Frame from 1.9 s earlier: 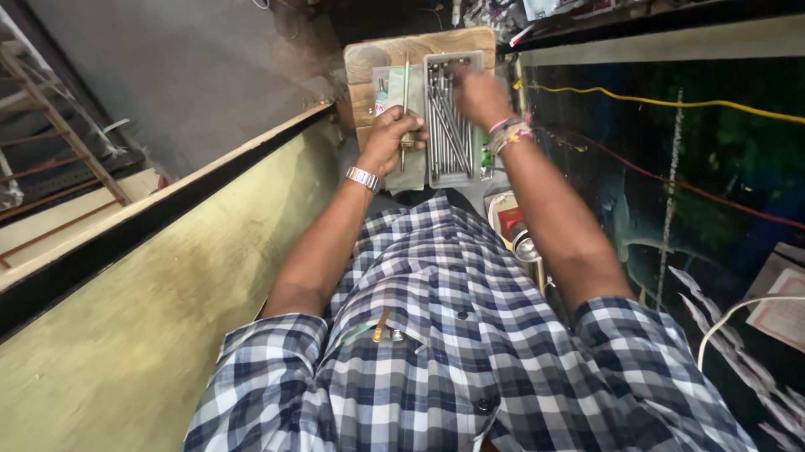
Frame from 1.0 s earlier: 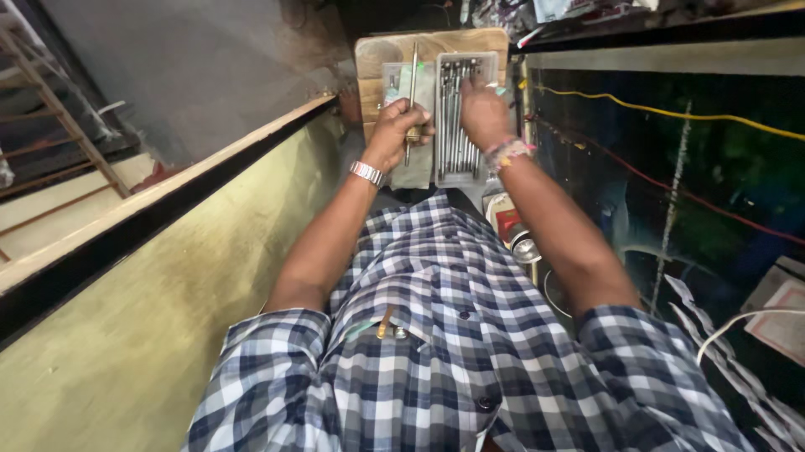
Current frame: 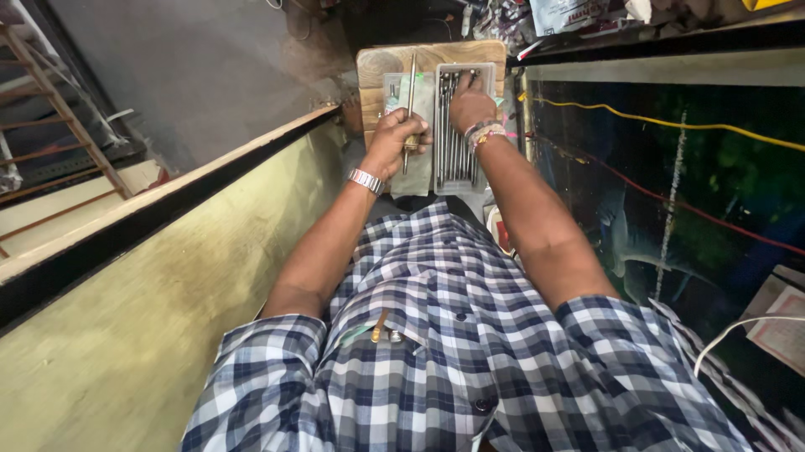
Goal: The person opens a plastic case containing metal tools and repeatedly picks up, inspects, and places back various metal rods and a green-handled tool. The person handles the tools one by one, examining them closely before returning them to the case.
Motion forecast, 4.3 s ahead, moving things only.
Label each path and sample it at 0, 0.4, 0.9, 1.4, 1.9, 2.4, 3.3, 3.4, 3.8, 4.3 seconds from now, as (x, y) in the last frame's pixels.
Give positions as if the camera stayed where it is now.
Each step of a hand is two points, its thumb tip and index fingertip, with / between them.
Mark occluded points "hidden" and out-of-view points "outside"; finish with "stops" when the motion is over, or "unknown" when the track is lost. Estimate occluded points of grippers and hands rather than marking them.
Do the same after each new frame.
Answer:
right hand: (466, 92)/(476, 63) (469, 90)/(473, 77) (464, 124)/(465, 123) (471, 100)/(471, 88) (462, 89)/(477, 67) (445, 120)/(441, 96) (483, 159)/(481, 153) (477, 159)/(476, 154) (445, 101)/(454, 64) (444, 99)/(446, 81)

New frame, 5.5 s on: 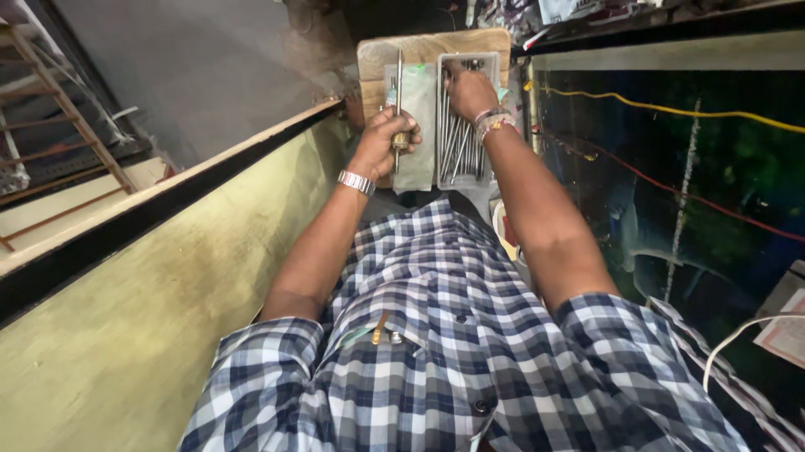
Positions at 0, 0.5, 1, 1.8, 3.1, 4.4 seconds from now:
motor rotor with brass-coloured core and long shaft: (399, 112) (395, 110) (402, 111) (400, 113) (401, 114) (429, 106)
left hand: (409, 121)/(408, 122) (406, 117)/(405, 116) (413, 120)/(412, 120) (410, 121)/(410, 122) (412, 123)/(411, 124) (434, 120)/(459, 88)
right hand: (449, 85)/(450, 66) (449, 111)/(453, 98) (503, 76)/(504, 52) (459, 84)/(459, 80) (465, 91)/(459, 90) (459, 166)/(459, 156)

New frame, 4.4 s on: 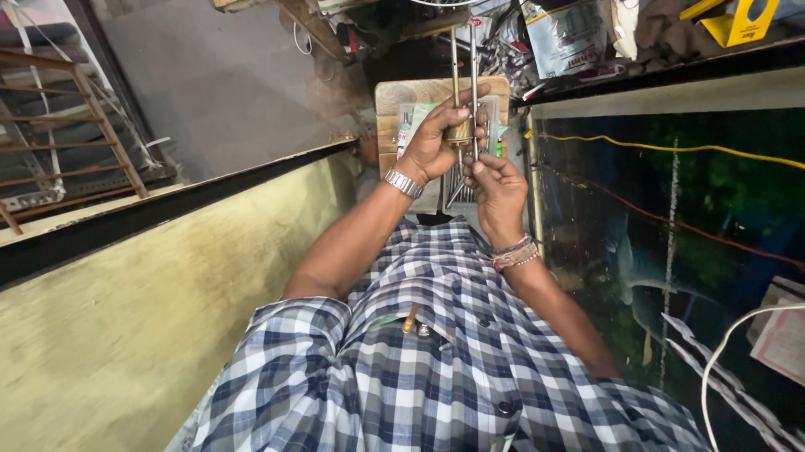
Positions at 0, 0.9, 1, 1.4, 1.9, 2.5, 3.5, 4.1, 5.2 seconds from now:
motor rotor with brass-coloured core and long shaft: (458, 103) (450, 109) (453, 106) (454, 110) (448, 118) (434, 117) stops
steel rod: (474, 90) (469, 104) (470, 98) (473, 99) (466, 102) (450, 109) stops
steel rod: hidden hidden hidden hidden hidden hidden (489, 151) (523, 124) hidden
left hand: (463, 114)/(485, 89) (459, 119)/(475, 95) (461, 116)/(481, 93) (462, 122)/(483, 100) (457, 130)/(472, 107) (441, 129)/(456, 111) (441, 134)/(458, 115) (441, 130)/(458, 111) (438, 130)/(454, 110)
right hand: (480, 163)/(480, 155) (482, 176)/(479, 162) (480, 171)/(479, 157) (478, 175)/(477, 163) (494, 181)/(494, 171) (482, 134)/(477, 116) (510, 117)/(514, 107) (585, 69)/(590, 61) (474, 179)/(485, 179)

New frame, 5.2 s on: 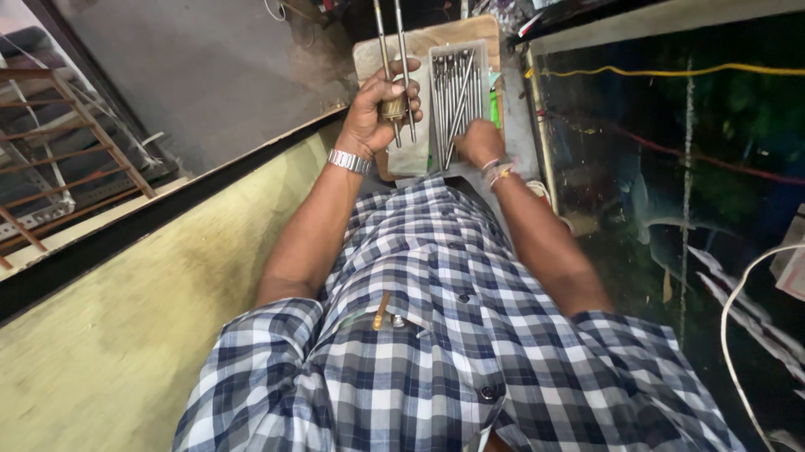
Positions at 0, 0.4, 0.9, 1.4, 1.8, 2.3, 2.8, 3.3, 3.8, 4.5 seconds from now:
right hand: (458, 138)/(470, 136) (448, 121)/(446, 111) (469, 96)/(461, 65) (456, 68)/(454, 56) (462, 101)/(460, 86) (462, 85)/(466, 70) (441, 111)/(447, 74) (460, 101)/(458, 97) (446, 103)/(457, 90) (470, 87)/(456, 65)

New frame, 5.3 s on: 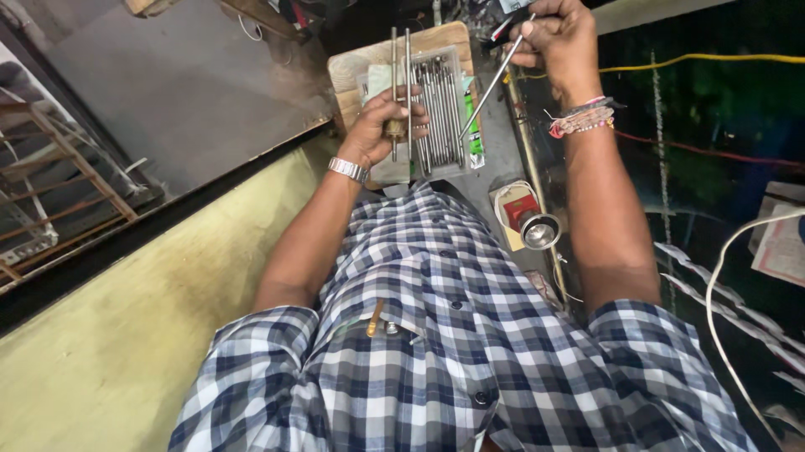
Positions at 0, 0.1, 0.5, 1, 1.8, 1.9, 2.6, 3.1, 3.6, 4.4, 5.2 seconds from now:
motor rotor with brass-coloured core and long shaft: (395, 100) (403, 109) (399, 125) (391, 107) (393, 102) (393, 103) (363, 79) (358, 71) (356, 68) (365, 79) (365, 87)
steel rod: (497, 78) (498, 83) (465, 104) (407, 83) (407, 87) (409, 93) hidden hidden hidden hidden hidden
left hand: (402, 112)/(416, 90) (410, 121)/(422, 101) (406, 136)/(422, 113) (400, 120)/(418, 93) (402, 113)/(416, 89) (402, 115)/(416, 88) (375, 87)/(386, 65) (369, 79)/(382, 54) (366, 77)/(381, 54) (372, 88)/(389, 68) (374, 96)/(384, 86)
right hand: (528, 25)/(537, 10) (527, 30)/(537, 15) (480, 51)/(484, 36) (425, 45)/(427, 17) (415, 152)/(416, 159) (418, 155)/(417, 164) (435, 82)/(429, 68) (430, 77)/(432, 64) (431, 82)/(431, 76) (439, 78)/(443, 46) (440, 89)/(440, 76)

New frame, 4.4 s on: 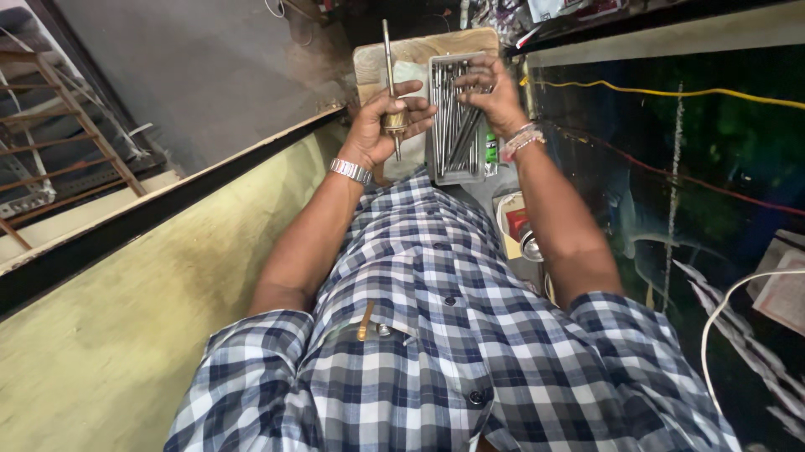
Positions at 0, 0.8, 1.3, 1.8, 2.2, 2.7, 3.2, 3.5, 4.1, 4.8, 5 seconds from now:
motor rotor with brass-coloured core and long shaft: (392, 94) (391, 100) (430, 117) (444, 120) (444, 121) (441, 122) (440, 122) (438, 122) (439, 123) (414, 112) (408, 107)
bunch of steel rods: (465, 116) (474, 113) (486, 114) (507, 121) (504, 121) (503, 121) (501, 121) (497, 121) (498, 121) (524, 137) (514, 143)
left hand: (399, 104)/(418, 85) (399, 111)/(410, 101) (442, 128)/(451, 124) (457, 134)/(467, 127) (458, 133)/(467, 120) (455, 135)/(465, 123) (453, 134)/(465, 121) (451, 136)/(461, 123) (452, 139)/(462, 125) (427, 122)/(440, 109) (421, 116)/(432, 105)
right hand: (467, 96)/(474, 63) (465, 104)/(467, 91) (484, 110)/(472, 83) (512, 126)/(489, 85) (508, 115)/(493, 91) (503, 119)/(488, 95) (520, 98)/(489, 93) (512, 117)/(491, 97) (504, 120)/(490, 102) (512, 122)/(511, 116) (492, 127)/(499, 127)

